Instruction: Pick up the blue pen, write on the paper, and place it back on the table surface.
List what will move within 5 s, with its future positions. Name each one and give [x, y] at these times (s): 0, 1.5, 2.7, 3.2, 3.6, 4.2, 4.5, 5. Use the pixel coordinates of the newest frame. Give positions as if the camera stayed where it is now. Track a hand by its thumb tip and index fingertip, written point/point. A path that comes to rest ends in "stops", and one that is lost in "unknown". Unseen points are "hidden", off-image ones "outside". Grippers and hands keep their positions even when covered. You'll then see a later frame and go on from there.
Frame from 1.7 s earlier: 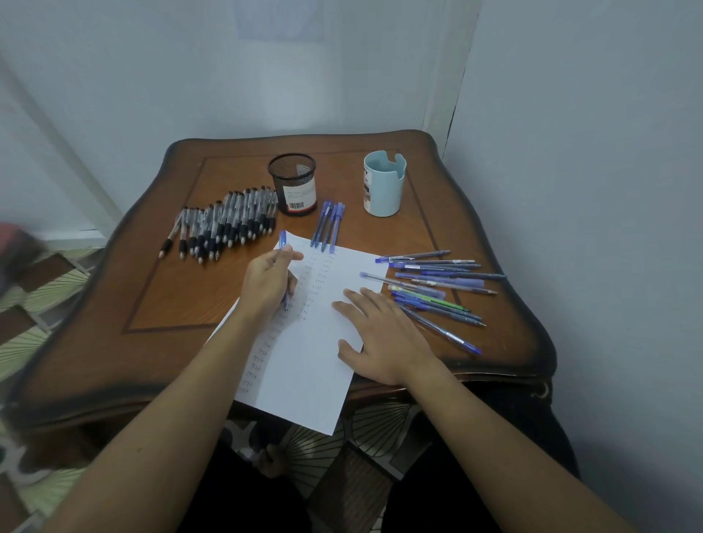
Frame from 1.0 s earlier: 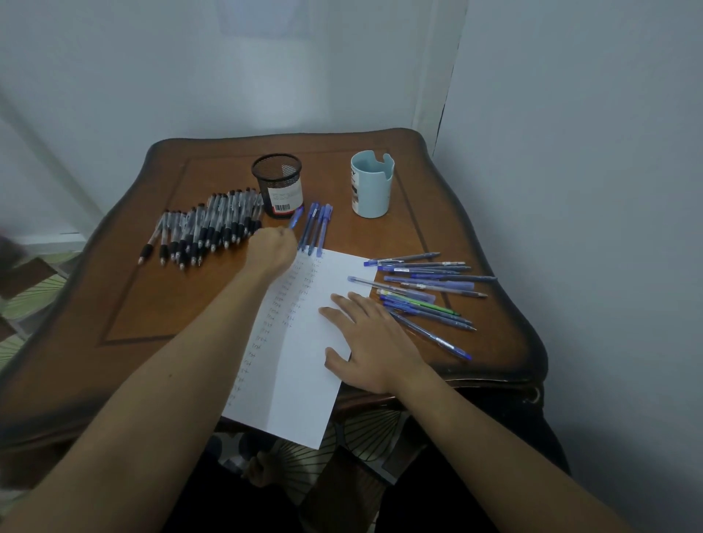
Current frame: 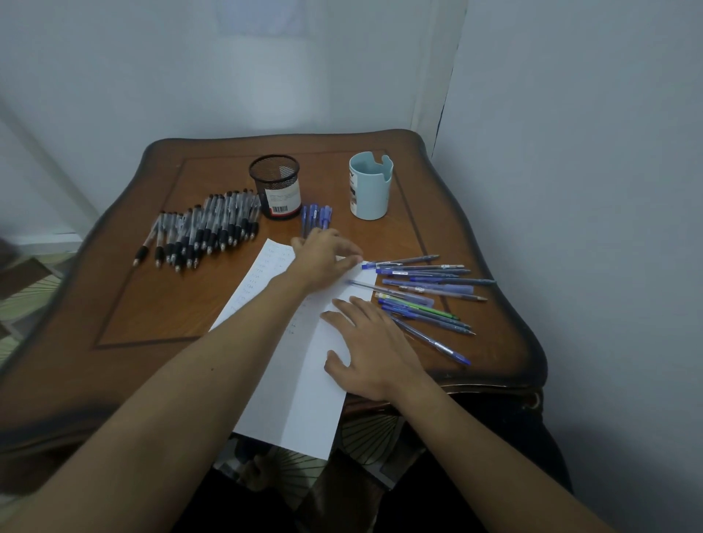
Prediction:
blue ballpoint pen: [400, 262] [257, 283] [257, 297] [259, 298] [264, 298] [262, 296] [275, 287] [282, 244]
left hand: [360, 254]/[363, 254] [261, 254]/[279, 244] [269, 309]/[262, 311] [272, 308]/[265, 311] [275, 310]/[267, 314] [275, 311]/[266, 313] [284, 258]/[290, 265] [283, 237]/[290, 238]

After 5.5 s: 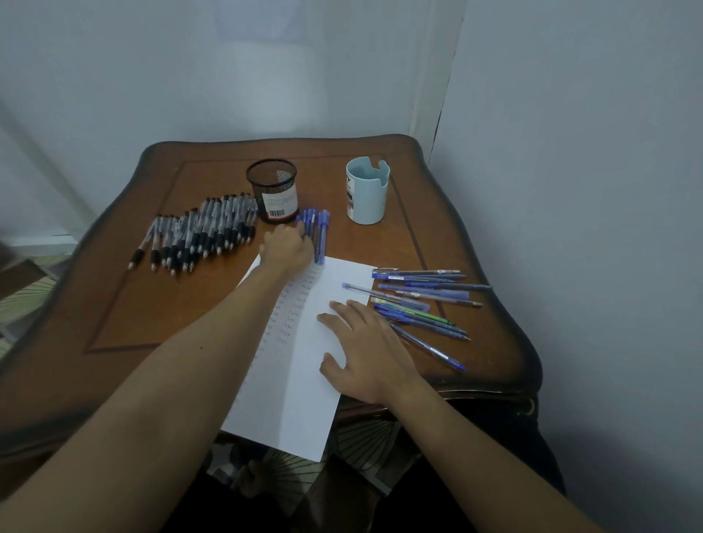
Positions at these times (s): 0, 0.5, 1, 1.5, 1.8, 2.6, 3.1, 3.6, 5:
slim pen with pale blue ends: [386, 296] [386, 296] [386, 296] [385, 293] [383, 293] [350, 300] [346, 299] [281, 286] [216, 297]
clear pen with white label: [418, 270] [418, 270] [418, 270] [418, 270] [415, 270] [375, 271] [371, 273] stops
blue ballpoint pen: [420, 276] [420, 276] [420, 276] [420, 276] [418, 274] [380, 277] stops
bunch of blue and green pens: [425, 308] [425, 308] [425, 308] [427, 307] [426, 300] [394, 301] stops
pale blue pen cap: [418, 306] [418, 306] [418, 306] hidden hidden hidden hidden [307, 314] [310, 339]
left hand: [301, 239]/[298, 239] [292, 287]/[288, 268] [293, 300]/[285, 274] [293, 300]/[286, 275] [292, 300]/[286, 277] [293, 299]/[287, 275] [306, 288]/[307, 276] [257, 256]/[267, 265] [221, 281]/[221, 295]
right hand: [322, 352]/[321, 308] [322, 352]/[320, 310] [327, 352]/[318, 305] [377, 298]/[393, 266] [383, 290]/[390, 262] [358, 292]/[365, 264] [362, 298]/[370, 269] [332, 302]/[340, 271] [316, 333]/[316, 357]

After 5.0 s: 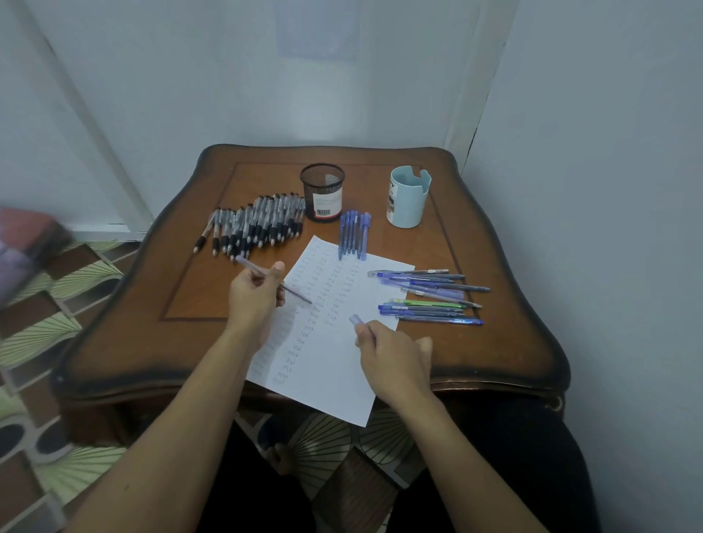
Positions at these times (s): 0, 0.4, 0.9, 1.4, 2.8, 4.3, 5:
slim pen with pale blue ends: [275, 280] [295, 285] [299, 295] [300, 295] [298, 293] [314, 278] [315, 233]
pale blue pen cap: [357, 322] [361, 310] [362, 307] [362, 307] [362, 307] [344, 295] [333, 229]
left hand: [280, 266]/[279, 278] [328, 279]/[322, 281] [309, 307]/[301, 310] [307, 306]/[304, 306] [320, 291]/[316, 293] [334, 282]/[332, 286] [307, 230]/[312, 230]
right hand: [364, 317]/[360, 340] [357, 303]/[361, 297] [346, 335]/[342, 316] [343, 343]/[340, 318] [366, 317]/[359, 294] [353, 291]/[351, 281] [351, 332]/[346, 304]

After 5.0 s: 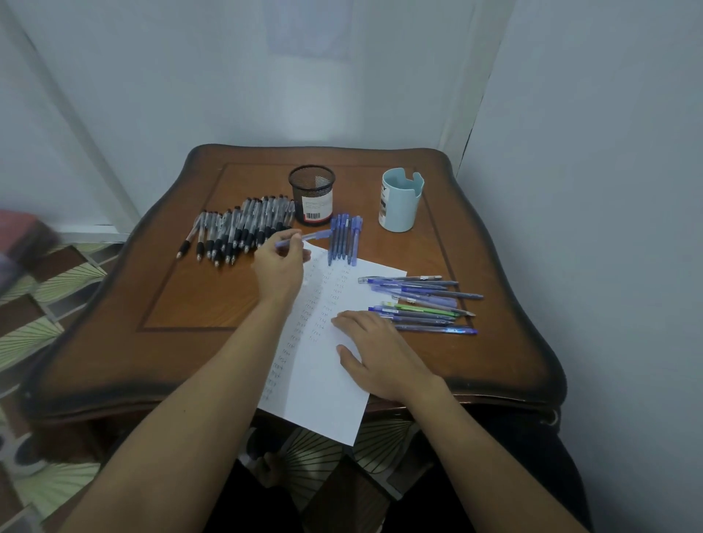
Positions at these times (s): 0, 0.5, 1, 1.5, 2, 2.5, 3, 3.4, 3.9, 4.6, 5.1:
slim pen with pale blue ends: [302, 238] [331, 237] stops
clear pen with white label: [400, 278] [400, 278] [403, 275] [345, 281] [317, 256] [281, 290] [264, 293] [249, 297] [285, 308] [287, 308] [292, 311]
pale blue pen cap: [321, 234] [333, 224] stops
clear and blue pen cap: [369, 279] [369, 279] [371, 276] [357, 286] [340, 298] [318, 314] [336, 325] [368, 335] [370, 325] stops
left hand: [294, 236]/[299, 235] [326, 248]/[333, 236] [369, 276]/[371, 265] [339, 283]/[332, 274] [307, 268]/[310, 275] [305, 303]/[311, 306] [281, 289]/[288, 295] [274, 290]/[270, 301] [306, 311]/[298, 319] [297, 317]/[293, 321] [302, 318]/[295, 321]
right hand: [339, 343]/[334, 313] [352, 347]/[348, 315] [354, 349]/[351, 315] [353, 345]/[350, 313] [351, 346]/[347, 312] [325, 315]/[325, 313] [343, 319]/[345, 322] [367, 330]/[379, 330] [361, 320]/[374, 300] [329, 364]/[324, 327] [328, 368]/[323, 328]

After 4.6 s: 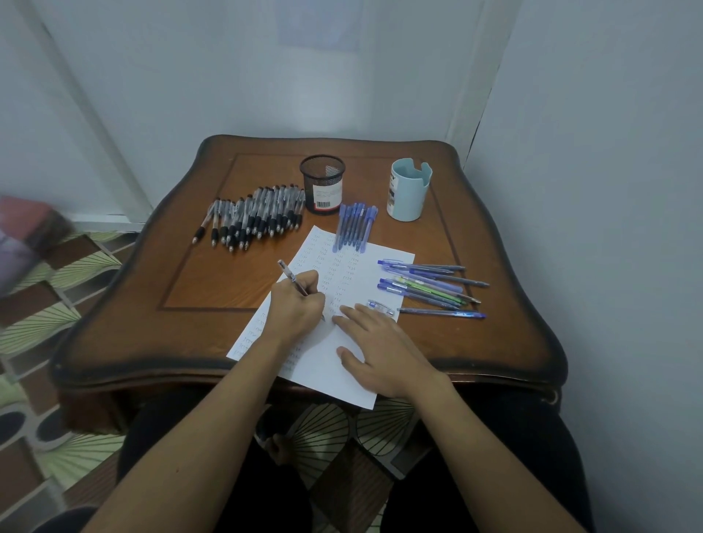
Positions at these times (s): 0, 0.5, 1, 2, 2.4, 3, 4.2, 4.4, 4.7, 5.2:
clear pen with white label: [301, 289] [306, 292] [308, 293] [300, 284] [300, 288] [307, 289] [325, 220] [337, 226] [344, 219] [343, 225]
clear and blue pen cap: [382, 308] [382, 308] [382, 308] [363, 300] [357, 299] [348, 300] [338, 219] [340, 213] stops
left hand: [309, 299]/[306, 302] [314, 301]/[308, 302] [317, 303]/[311, 304] [319, 286]/[322, 289] [319, 287]/[322, 294] [329, 290]/[332, 296] [328, 222]/[330, 219] [336, 231]/[332, 220] [337, 232]/[345, 232] [381, 257]/[380, 256]
right hand: [340, 343]/[335, 309] [339, 346]/[334, 310] [339, 345]/[343, 303] [371, 298]/[370, 292] [367, 299]/[364, 294] [361, 303]/[359, 296] [344, 313]/[348, 283] [344, 313]/[347, 282] [344, 314]/[348, 281] [344, 318]/[351, 283]

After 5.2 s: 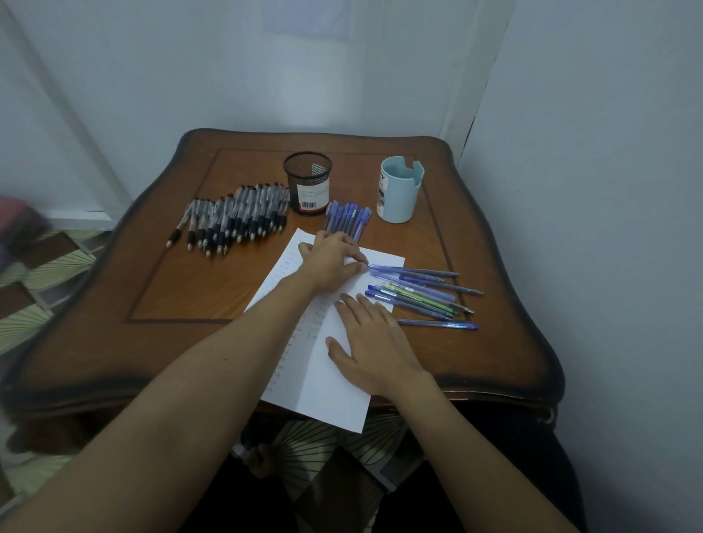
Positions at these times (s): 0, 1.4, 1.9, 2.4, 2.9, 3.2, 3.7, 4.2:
blue ballpoint pen: [411, 270] [290, 275] [277, 285] [275, 286] [278, 286] [281, 288] [285, 290] [278, 283]
white sheet of paper: [320, 325] [316, 312] stops
left hand: [369, 263]/[368, 261] [285, 249]/[298, 233] [313, 285]/[299, 286] [287, 295]/[278, 301] [287, 297]/[277, 302] [287, 297]/[282, 300] [293, 299]/[285, 299] [295, 289]/[297, 286]
right hand: [327, 331]/[336, 292] [344, 336]/[356, 295] stops

